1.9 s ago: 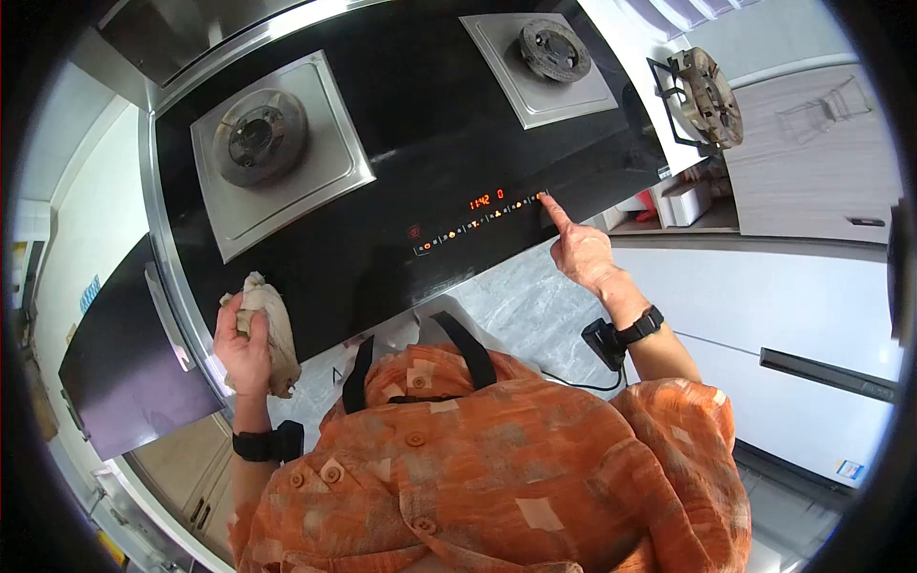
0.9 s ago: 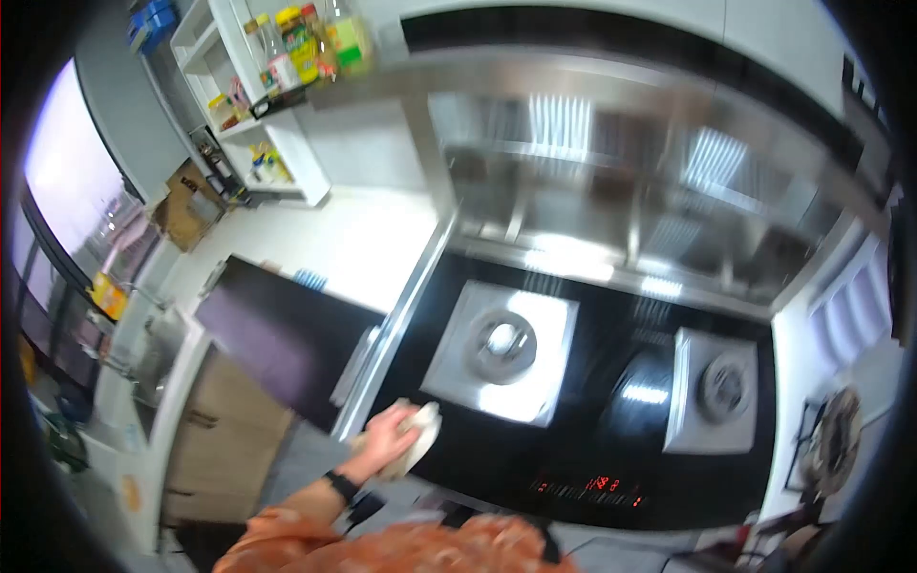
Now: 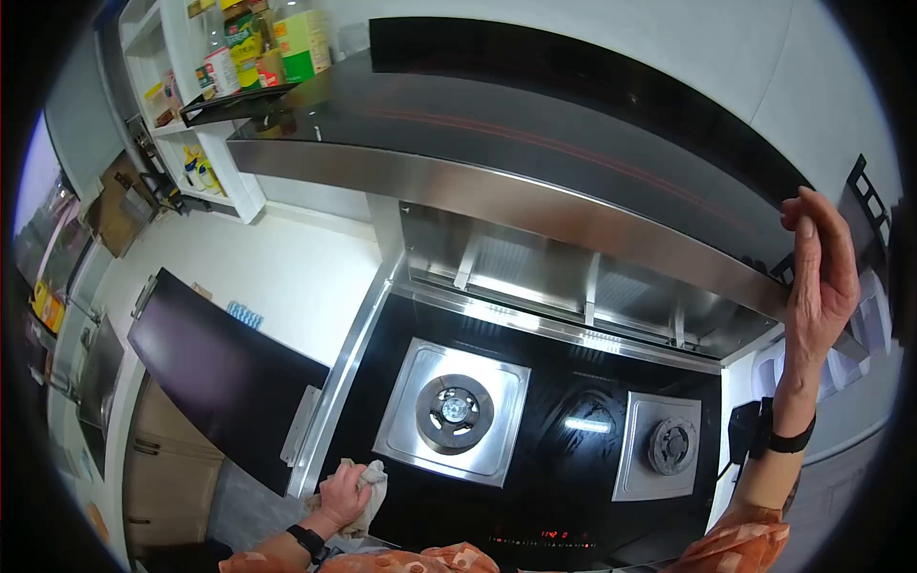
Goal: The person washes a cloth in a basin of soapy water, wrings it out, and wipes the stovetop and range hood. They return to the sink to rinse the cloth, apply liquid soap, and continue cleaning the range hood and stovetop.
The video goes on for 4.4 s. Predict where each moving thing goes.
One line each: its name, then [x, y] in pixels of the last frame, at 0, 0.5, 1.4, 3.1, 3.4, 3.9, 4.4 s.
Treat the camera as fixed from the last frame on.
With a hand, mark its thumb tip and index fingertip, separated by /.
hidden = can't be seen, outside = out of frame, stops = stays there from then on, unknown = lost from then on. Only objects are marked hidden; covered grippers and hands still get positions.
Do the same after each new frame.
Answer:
tan cleaning cloth: hidden hidden [354, 530] [160, 433] [147, 409] [111, 335] [73, 263]
off-white cloth with blue trim: [367, 494] [366, 496] [367, 473] [325, 309] stops
left hand: [370, 487]/[365, 470] [371, 488]/[366, 471] [364, 481]/[360, 466] [146, 415]/[149, 406] [141, 402]/[145, 393] [104, 331]/[110, 324] [63, 249]/[65, 242]
right hand: [805, 222]/[805, 187] [796, 241]/[794, 204] [806, 221]/[790, 189] [166, 425]/[169, 426] [143, 379]/[145, 385] [113, 363]/[113, 347] [186, 302]/[193, 295]

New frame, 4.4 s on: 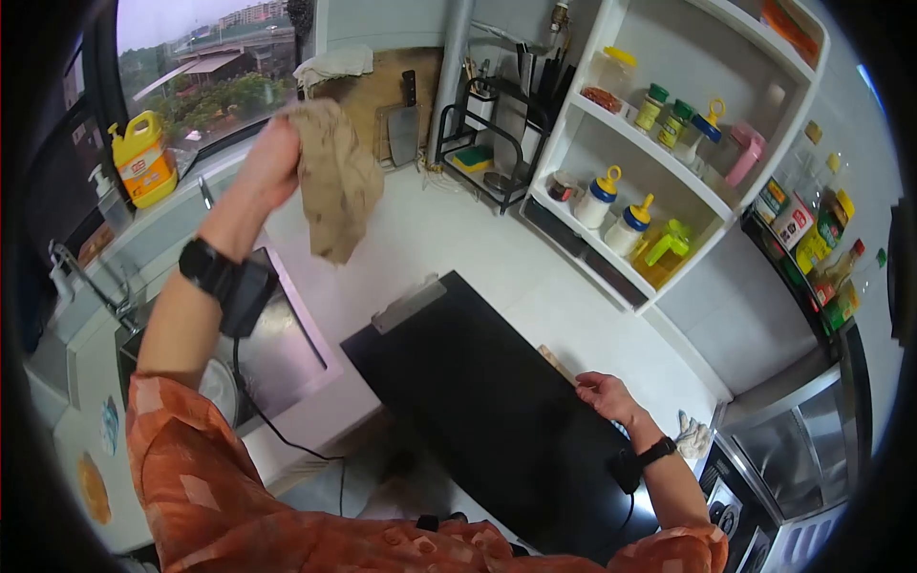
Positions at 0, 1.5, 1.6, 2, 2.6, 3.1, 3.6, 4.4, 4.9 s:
tan cleaning cloth: [337, 175] [487, 81] [486, 73] [512, 126] [601, 398] outside [713, 540] [754, 550] [821, 506]
slim steel knife: hidden hidden hidden hidden hidden [705, 562] outside outside hidden
left hand: [322, 120]/[337, 110] [479, 65]/[478, 65] [479, 61]/[479, 59] [518, 43]/[518, 44] [626, 403]/[641, 389] outside/[683, 569] [688, 571]/[713, 549] [728, 571]/[732, 566] [694, 540]/[705, 526]
right hand: [577, 393]/[575, 381] [561, 354]/[576, 333] [561, 352]/[577, 332] [565, 351]/[582, 333] [638, 394]/[599, 392] [714, 557]/[708, 550] outside outside unknown

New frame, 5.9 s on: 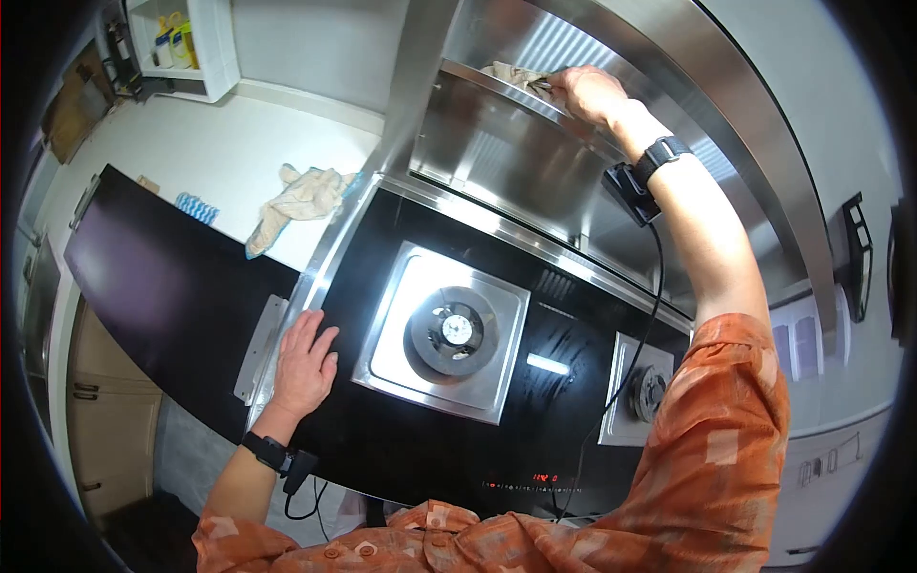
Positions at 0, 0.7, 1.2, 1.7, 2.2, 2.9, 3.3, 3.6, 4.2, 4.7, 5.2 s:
tan cleaning cloth: [516, 79] [724, 235] [742, 257] [641, 155] [491, 68] [372, 209] [319, 319] [304, 315] [300, 316] [424, 270] [759, 267]
slim steel knife: [542, 85] [744, 251] [713, 210] [656, 152] [521, 78] [467, 187] [407, 289] [411, 293] [411, 286] [470, 303] [780, 284]
left hand: [331, 358]/[332, 332] [332, 359]/[336, 334] [334, 355]/[338, 329] [331, 358]/[334, 330] [330, 357]/[330, 332] [302, 303]/[307, 277] [294, 313]/[316, 314] [265, 311]/[264, 302] [264, 269]/[274, 264] [456, 383]/[481, 352] [344, 422]/[345, 399]
right hand: [561, 96]/[554, 89] [757, 259]/[754, 255] [759, 251]/[758, 252] [667, 161]/[672, 163] [528, 86]/[529, 87] [489, 215]/[473, 224] [435, 304]/[423, 310] [438, 309]/[428, 317] [454, 309]/[440, 316] [486, 319]/[469, 320] [781, 291]/[777, 293]

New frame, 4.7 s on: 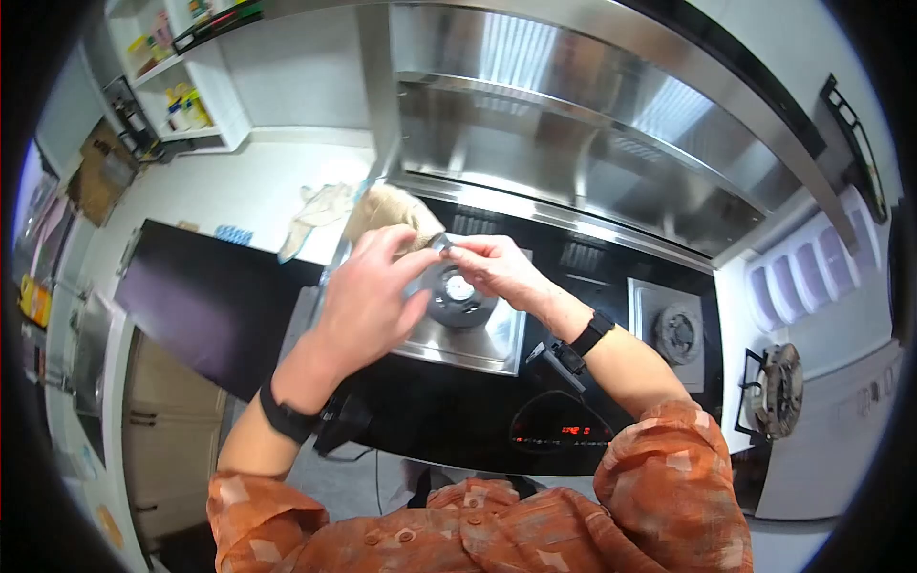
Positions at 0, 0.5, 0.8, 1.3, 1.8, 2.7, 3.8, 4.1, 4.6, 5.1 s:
tan cleaning cloth: [390, 215] [752, 180] [736, 176] [588, 103] [452, 74] [743, 185] [617, 115] [480, 72] [463, 68] [560, 93]
slim steel knife: [441, 244] [779, 192] hidden hidden hidden hidden [630, 112] [491, 72] [476, 67] [586, 91]
left hand: [420, 291]/[434, 261] [369, 382]/[368, 360] [369, 379]/[367, 353] [365, 377]/[361, 352] [365, 381]/[359, 359] [366, 376]/[363, 350] [363, 377]/[360, 352] stops
right hand: [455, 253]/[446, 260] [781, 198]/[779, 202] [748, 175]/[751, 175] [606, 99]/[613, 102] [470, 69]/[476, 67] [768, 186]/[769, 189] [646, 117]/[650, 119] [502, 72]/[508, 72] [488, 68]/[492, 66] [595, 92]/[605, 92]

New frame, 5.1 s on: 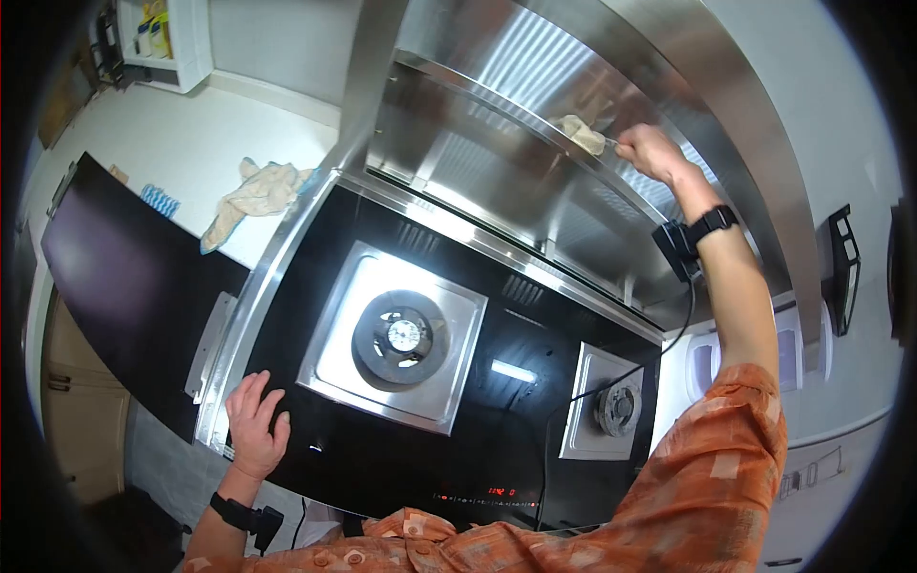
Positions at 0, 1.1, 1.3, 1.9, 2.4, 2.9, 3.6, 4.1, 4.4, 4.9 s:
tan cleaning cloth: [579, 135] [713, 260] [677, 219] [447, 57] [426, 32] [213, 350] [166, 355] [451, 115] outside [429, 35]
slim steel knife: [609, 142] [669, 200] [678, 211] [612, 141] [508, 65] [307, 268] [248, 200] stops
left hand: [282, 419]/[279, 397] [282, 417]/[282, 389] [280, 417]/[280, 391] [279, 418]/[274, 395] [278, 420]/[272, 398] [192, 373]/[197, 336] [159, 377]/[158, 348] [249, 432]/[249, 408] [254, 435]/[255, 417] [254, 435]/[257, 418]
right hand: [619, 147]/[629, 151] [732, 255]/[734, 255] [696, 220]/[699, 222] [484, 80]/[491, 77] [499, 88]/[491, 100] [274, 320]/[286, 326] [205, 262]/[210, 244] [475, 92]/[476, 97] outside/[460, 2] [439, 46]/[440, 42]

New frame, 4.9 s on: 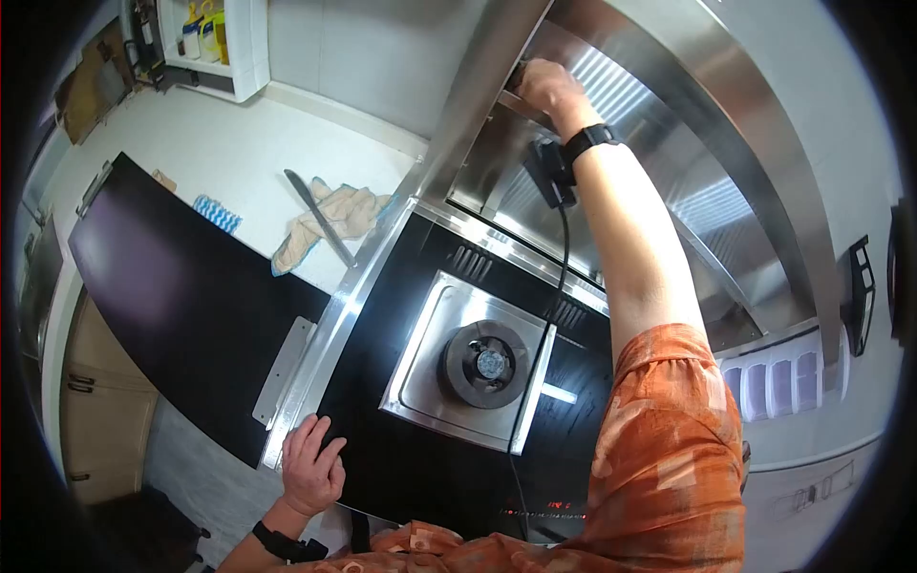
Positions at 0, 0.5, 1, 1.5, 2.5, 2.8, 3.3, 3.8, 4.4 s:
tan cleaning cloth: [519, 74] [519, 75] [555, 35] [539, 62] [712, 226] [610, 122] [545, 100] [702, 227] [618, 131]
right hand: [530, 87]/[528, 82] [529, 65]/[530, 57] [541, 44]/[542, 37] [543, 45]/[543, 28] [734, 207]/[733, 209] [611, 122]/[611, 123] [550, 107]/[557, 103] [711, 234]/[707, 229] [633, 124]/[635, 117]

